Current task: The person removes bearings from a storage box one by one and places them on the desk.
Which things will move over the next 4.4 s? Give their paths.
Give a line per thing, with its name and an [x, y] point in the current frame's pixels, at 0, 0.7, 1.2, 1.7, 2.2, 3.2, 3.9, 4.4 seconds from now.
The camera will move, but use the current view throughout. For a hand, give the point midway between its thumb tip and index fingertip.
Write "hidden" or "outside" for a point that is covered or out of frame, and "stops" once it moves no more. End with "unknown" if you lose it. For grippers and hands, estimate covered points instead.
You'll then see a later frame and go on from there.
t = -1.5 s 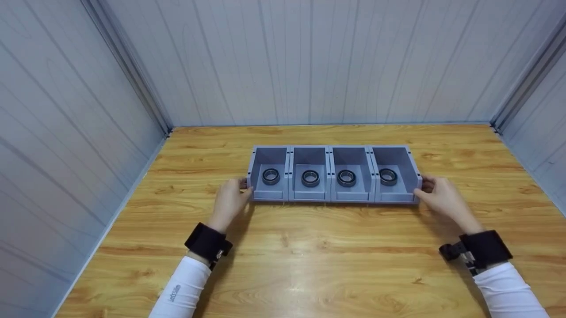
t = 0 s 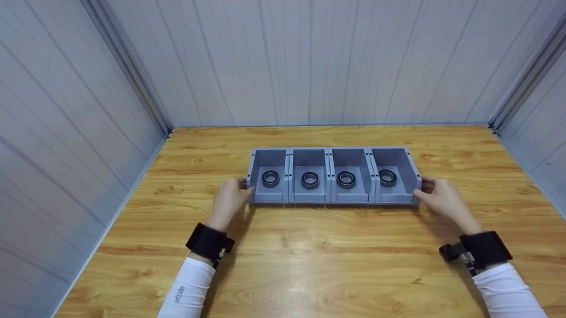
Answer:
left hand: [248, 185] [252, 173] [253, 178] stops
right hand: [414, 184] [413, 183] [414, 183] [414, 184] [417, 173] [389, 171] [380, 177] [379, 176]

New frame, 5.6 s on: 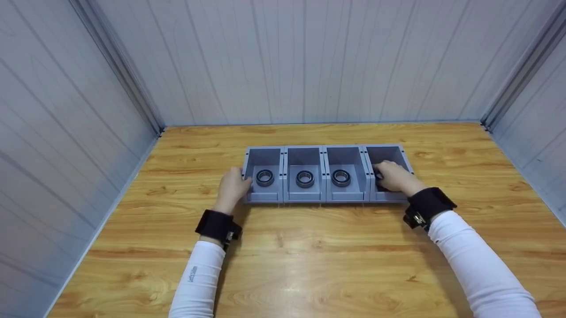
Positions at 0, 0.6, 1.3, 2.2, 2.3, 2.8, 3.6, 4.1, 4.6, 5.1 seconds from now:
black and silver ring bearing: [381, 176] [381, 176] [381, 174] [381, 171] [381, 171] [383, 169] [384, 166] [385, 163] stops
right hand: [373, 176] [374, 175] [374, 170] [374, 167] [374, 167] [374, 164] [376, 163] stops

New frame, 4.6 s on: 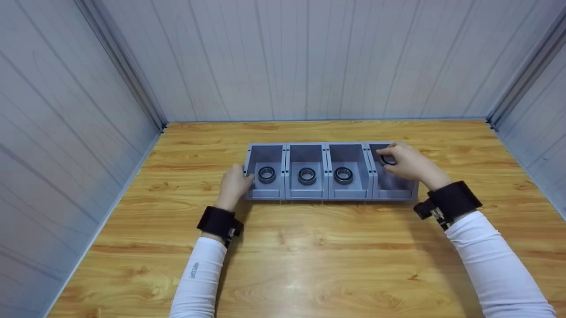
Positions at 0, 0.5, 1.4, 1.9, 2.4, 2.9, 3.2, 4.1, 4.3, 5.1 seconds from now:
black and silver ring bearing: [388, 159] [390, 159] [393, 160] [394, 161] [397, 165] [401, 168] [402, 170] [406, 180] [406, 183] [409, 198]
right hand: [378, 157] [378, 157] [381, 159] [382, 160] [385, 164] [388, 168] [389, 170] [392, 182] [393, 185] [396, 199]

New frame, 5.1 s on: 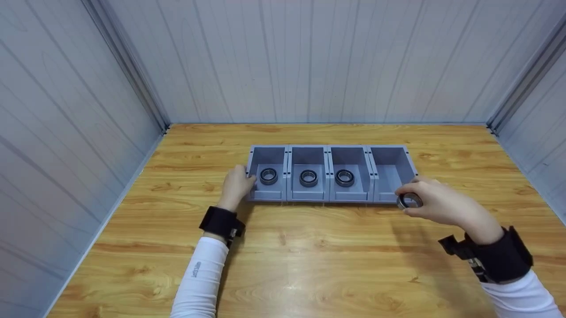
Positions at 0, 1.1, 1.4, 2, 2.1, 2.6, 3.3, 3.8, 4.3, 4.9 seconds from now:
black and silver ring bearing: [409, 201] [412, 222] [413, 227] [413, 235] [413, 236] [414, 242] [409, 249] stops
right hand: [397, 202] [399, 224] [400, 230] [402, 241] [402, 242] [403, 246] [397, 252] stops

